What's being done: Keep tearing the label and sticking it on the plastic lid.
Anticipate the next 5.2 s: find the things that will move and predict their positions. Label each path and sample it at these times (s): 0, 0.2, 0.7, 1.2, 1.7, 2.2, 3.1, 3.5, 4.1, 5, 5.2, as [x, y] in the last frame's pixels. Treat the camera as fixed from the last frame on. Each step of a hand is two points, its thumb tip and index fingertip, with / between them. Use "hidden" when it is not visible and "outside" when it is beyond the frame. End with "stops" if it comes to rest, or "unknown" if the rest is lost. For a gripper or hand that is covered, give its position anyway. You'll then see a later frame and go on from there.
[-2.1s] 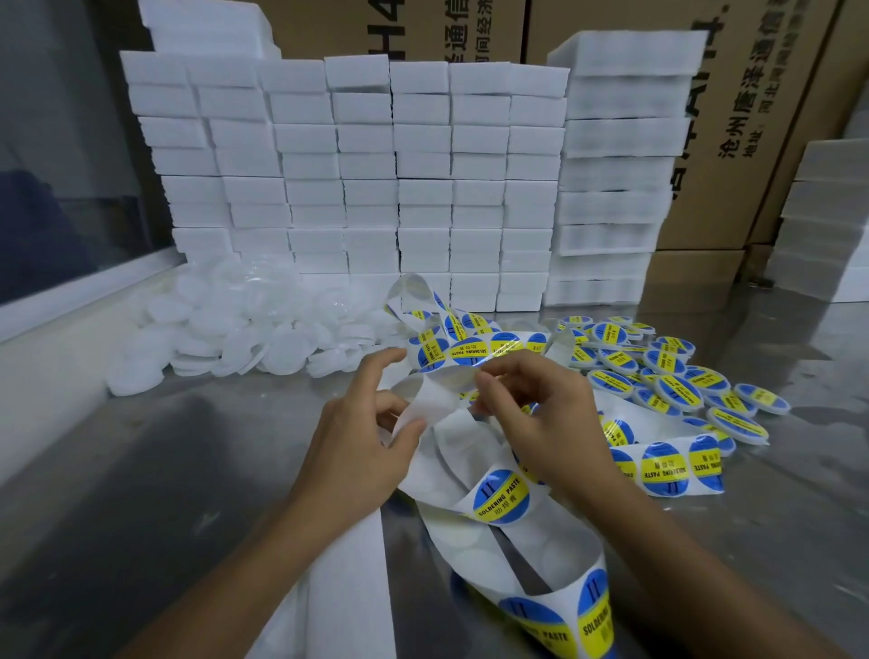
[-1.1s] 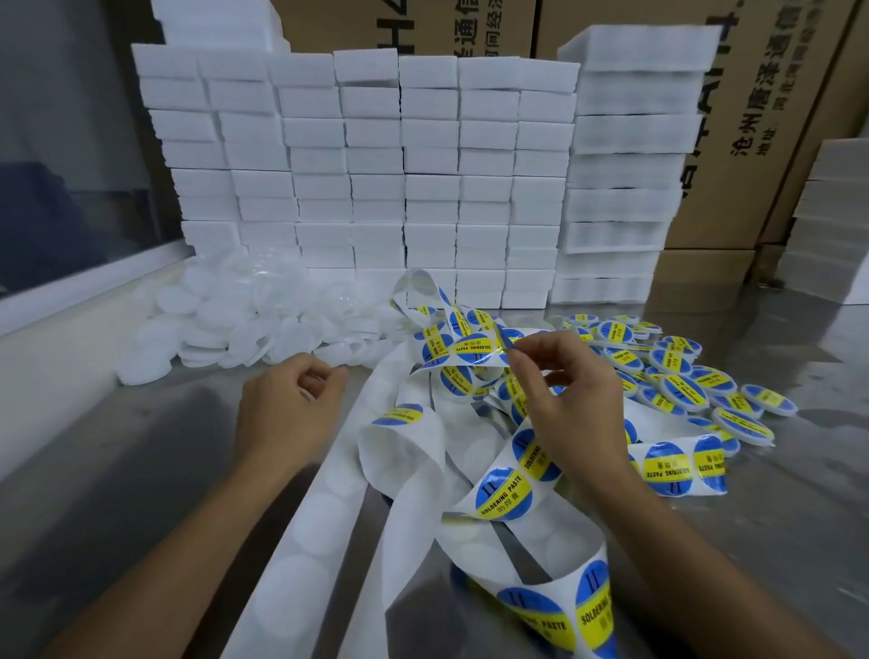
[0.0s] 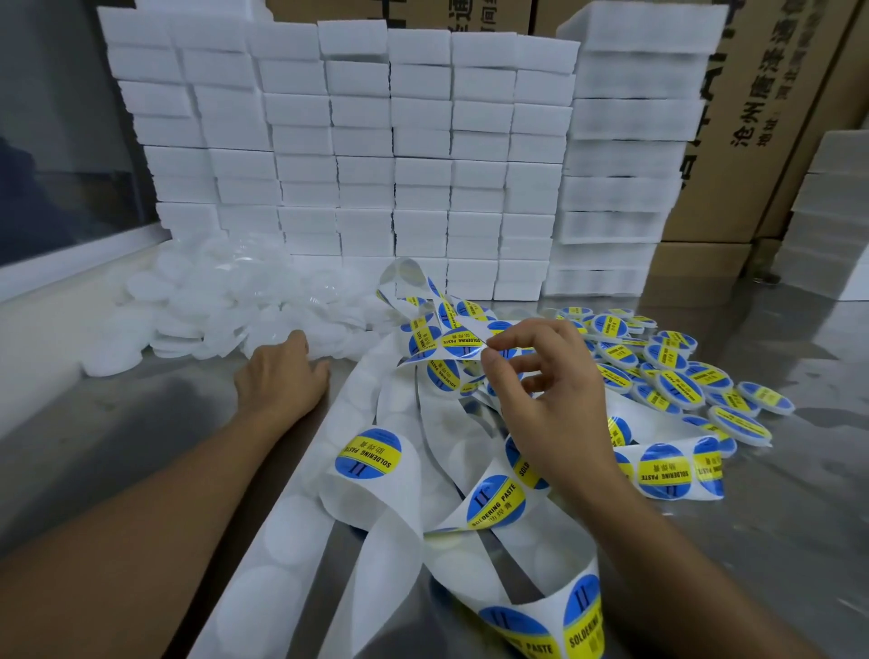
round blue and yellow label: [475, 329] [475, 327] [478, 327] [472, 332] [480, 326] [486, 305] [458, 353] [447, 368] [448, 372] [459, 354] [464, 375]
round white plastic lid: hidden hidden hidden [273, 362] [354, 334] [449, 361] [443, 370] [445, 370] [447, 372] [456, 356] [463, 375]
left hand: [318, 356]/[300, 355] [318, 355]/[306, 361] [304, 342]/[300, 357] [283, 360]/[291, 361] [338, 340]/[329, 317] [432, 358]/[427, 347] [423, 378]/[421, 367] [428, 379]/[426, 366] [433, 381]/[426, 367] [449, 381]/[440, 381] [460, 397]/[451, 391]
right hand: [485, 350]/[488, 349] [486, 350]/[486, 348] [487, 348]/[488, 346] [480, 358]/[485, 354] [483, 359]/[484, 339] [468, 363]/[491, 323] [482, 353]/[480, 350] [471, 363]/[472, 359] [473, 370]/[469, 365] [456, 370]/[462, 337] [477, 360]/[474, 365]

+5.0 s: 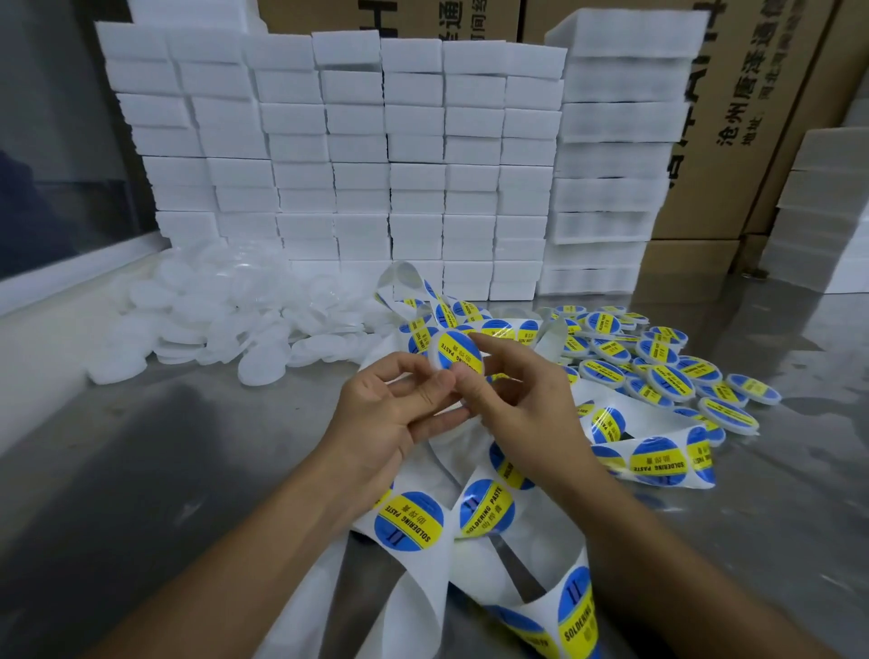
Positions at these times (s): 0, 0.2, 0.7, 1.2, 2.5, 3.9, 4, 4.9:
long label backing strip: [478, 476] [478, 476] [478, 476] [478, 476] [478, 476] [467, 469] [463, 467] [459, 453]
round blue and yellow label: [459, 353] [464, 373] [473, 383] [472, 400] [460, 380] hidden hidden hidden
round white plastic lid: [456, 355] [463, 373] [472, 384] [472, 400] [460, 380] hidden hidden hidden
round blue and yellow label: [409, 520] [409, 520] [409, 520] [409, 520] [409, 520] [409, 416] [400, 404] hidden
round blue and yellow label: hidden hidden hidden hidden [353, 505] [377, 421] [376, 413] hidden
left hand: [450, 379]/[441, 379] [461, 394]/[452, 388] [465, 391]/[467, 395] [459, 401]/[458, 409] [437, 370]/[437, 380] [395, 390]/[413, 394] [391, 382]/[410, 383] [431, 369]/[419, 385]
right hand: [456, 368]/[461, 337] [476, 358]/[473, 363] [462, 364]/[485, 385] [463, 362]/[501, 396] [432, 408]/[452, 340] [431, 415]/[441, 412] [432, 404]/[426, 401] [455, 375]/[453, 365]

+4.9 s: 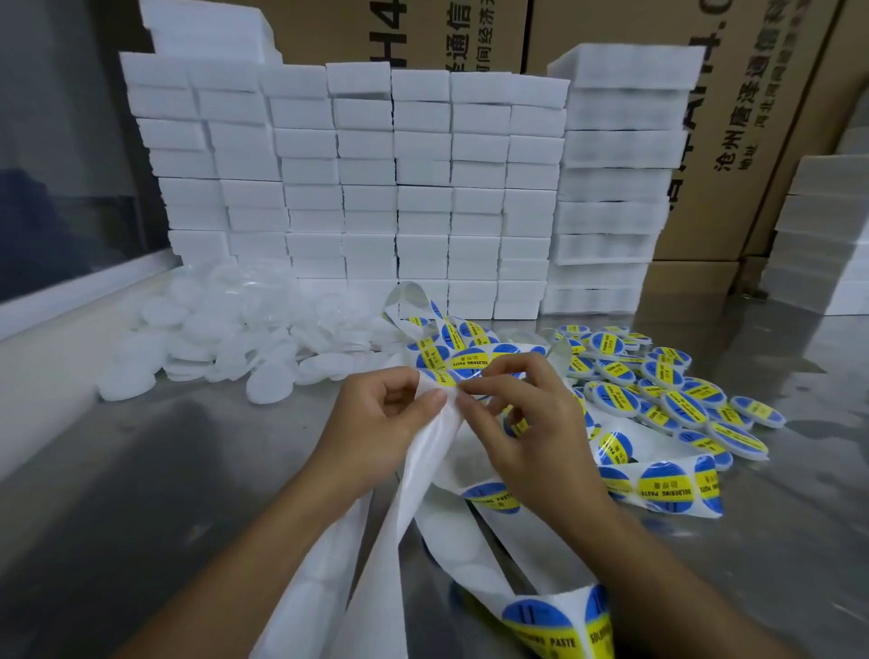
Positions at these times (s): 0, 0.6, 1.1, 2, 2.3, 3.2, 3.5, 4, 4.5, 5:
long label backing strip: [468, 476] [463, 487] [472, 477] [486, 483] stops
round blue and yellow label: hidden hidden [482, 377] [498, 353] [499, 357] [502, 362] [497, 364] [498, 367] [493, 367] [508, 338]
round white plastic lid: [270, 383] [270, 383] [270, 383] [270, 383] [270, 383] [276, 382] [287, 392] [300, 395] [307, 396] [428, 355]
left hand: [441, 391]/[428, 406] [451, 406]/[446, 437] [448, 406]/[411, 435] [311, 407]/[283, 379] [313, 408]/[276, 377] [310, 404]/[292, 390] [300, 407]/[282, 392] [308, 400]/[271, 402] [294, 397]/[294, 386] [403, 365]/[392, 343]
right hand: [465, 397]/[463, 387] [461, 404]/[462, 404] [506, 382]/[500, 388] [513, 370]/[514, 356] [513, 366]/[524, 342] [519, 364]/[522, 348] [516, 365]/[516, 349] [517, 367]/[515, 351] [507, 375]/[507, 373] [493, 371]/[519, 348]

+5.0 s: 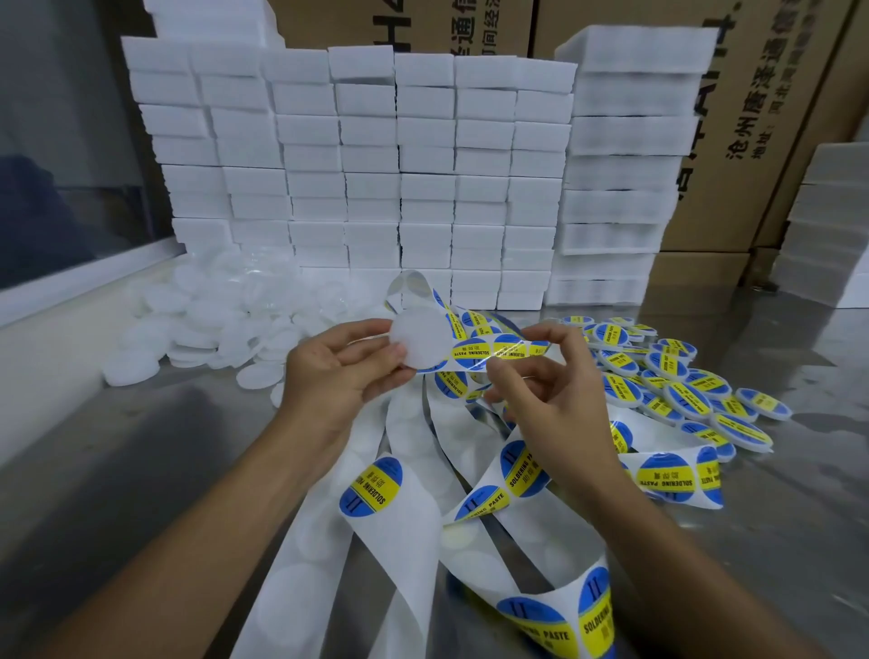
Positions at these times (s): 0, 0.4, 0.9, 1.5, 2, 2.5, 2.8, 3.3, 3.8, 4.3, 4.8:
round blue and yellow label: [506, 323] [492, 320] [487, 327] [502, 342] [465, 366] [462, 369] [464, 371] [469, 367] [480, 372] [472, 377] [471, 385]
round white plastic lid: [421, 337] [460, 358] [461, 359] [438, 365] [456, 367] [459, 369] [462, 371] [467, 367] [478, 372] [471, 376] [469, 385]
left hand: [402, 352]/[391, 330] [440, 374]/[433, 342] [441, 377]/[435, 353] [418, 376]/[414, 364] [438, 379]/[427, 363] [443, 381]/[433, 365] [450, 381]/[435, 363] [453, 384]/[440, 361] [462, 388]/[473, 344] [451, 378]/[469, 350] [451, 380]/[463, 353]
right hand: [492, 358]/[518, 336] [463, 383]/[504, 333] [466, 384]/[500, 338] [517, 345]/[514, 347] [486, 366]/[488, 362] [483, 368]/[484, 364] [482, 370]/[486, 364] [488, 365]/[507, 350] [495, 352]/[492, 348] [474, 349]/[493, 379] [486, 353]/[499, 376]

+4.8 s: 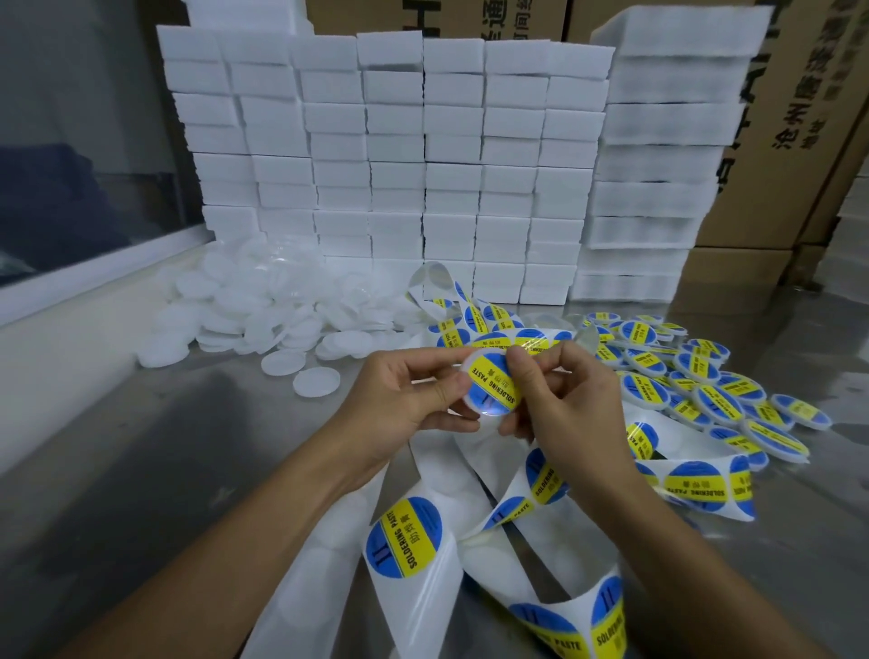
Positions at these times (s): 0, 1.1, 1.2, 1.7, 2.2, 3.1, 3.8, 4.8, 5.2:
long label backing strip: [502, 473] [498, 475] [503, 475] [495, 435] [486, 451] [486, 466] [494, 464] stops
round blue and yellow label: [492, 382] [649, 354] hidden hidden hidden hidden hidden hidden hidden
round white plastic lid: [490, 382] [649, 354] hidden hidden hidden hidden hidden hidden hidden
round blue and yellow label: [403, 537] [398, 553] [401, 543] [420, 416] [439, 409] [482, 373] [501, 365] [529, 329] [532, 324]
round white plastic lid: [316, 382] [316, 382] [316, 382] [316, 382] [316, 382] [316, 382] [316, 382] [332, 382] [341, 386]
left hand: [472, 376]/[485, 348] [419, 537]/[452, 519] [422, 525]/[450, 504] [437, 389]/[428, 368] [461, 373]/[430, 353] [466, 384]/[465, 371] [466, 387]/[469, 396] [364, 381]/[338, 421] [329, 392]/[345, 385]
right hand: [509, 350]/[521, 373] [658, 364]/[665, 344] [662, 359]/[671, 346] [643, 353]/[654, 341] [451, 422]/[466, 356] [494, 379]/[503, 342] [524, 359]/[540, 319] [541, 340]/[546, 343] [545, 344]/[546, 339]

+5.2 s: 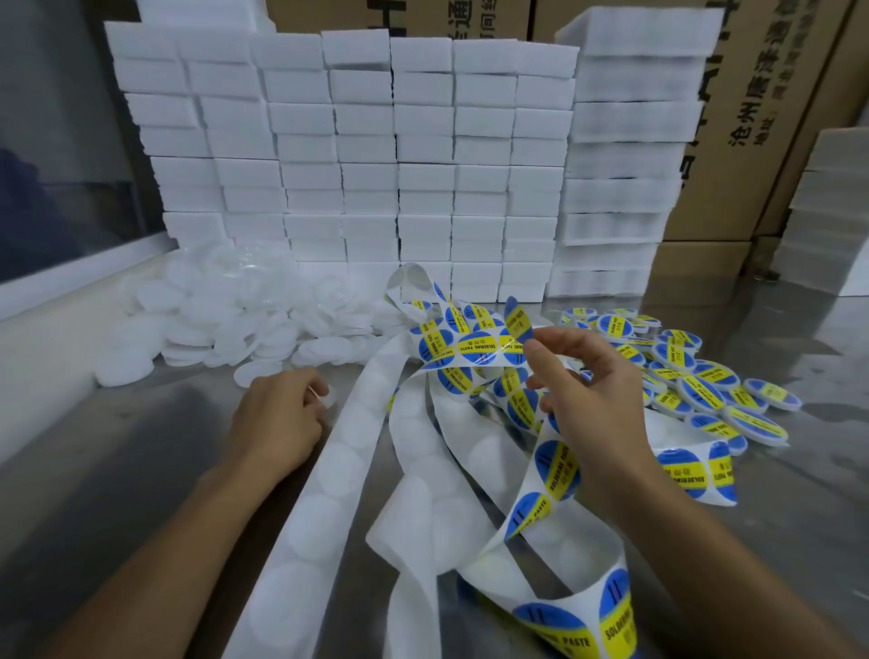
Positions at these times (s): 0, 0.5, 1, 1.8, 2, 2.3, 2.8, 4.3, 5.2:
round blue and yellow label: [517, 319] [522, 292] [519, 300] [467, 355] [466, 355] [466, 356] [467, 352] [475, 373] [472, 370]
round white plastic lid: [320, 394] [443, 347] [471, 362] [463, 358] [463, 359] [463, 358] [462, 351] [474, 372] [471, 369]
left hand: [308, 401]/[325, 393] [407, 347]/[431, 327] [449, 372]/[450, 348] [443, 373]/[437, 357] [443, 372]/[435, 357] [447, 370]/[436, 357] [455, 374]/[444, 357] [461, 381]/[476, 347] [455, 366]/[445, 367]
right hand: [530, 339]/[530, 335] [492, 355]/[523, 309] [490, 367]/[523, 318] [494, 360]/[489, 362] [494, 363]/[490, 363] [493, 363]/[489, 364] [483, 376]/[483, 364] [487, 371]/[494, 355] [456, 406]/[479, 336]

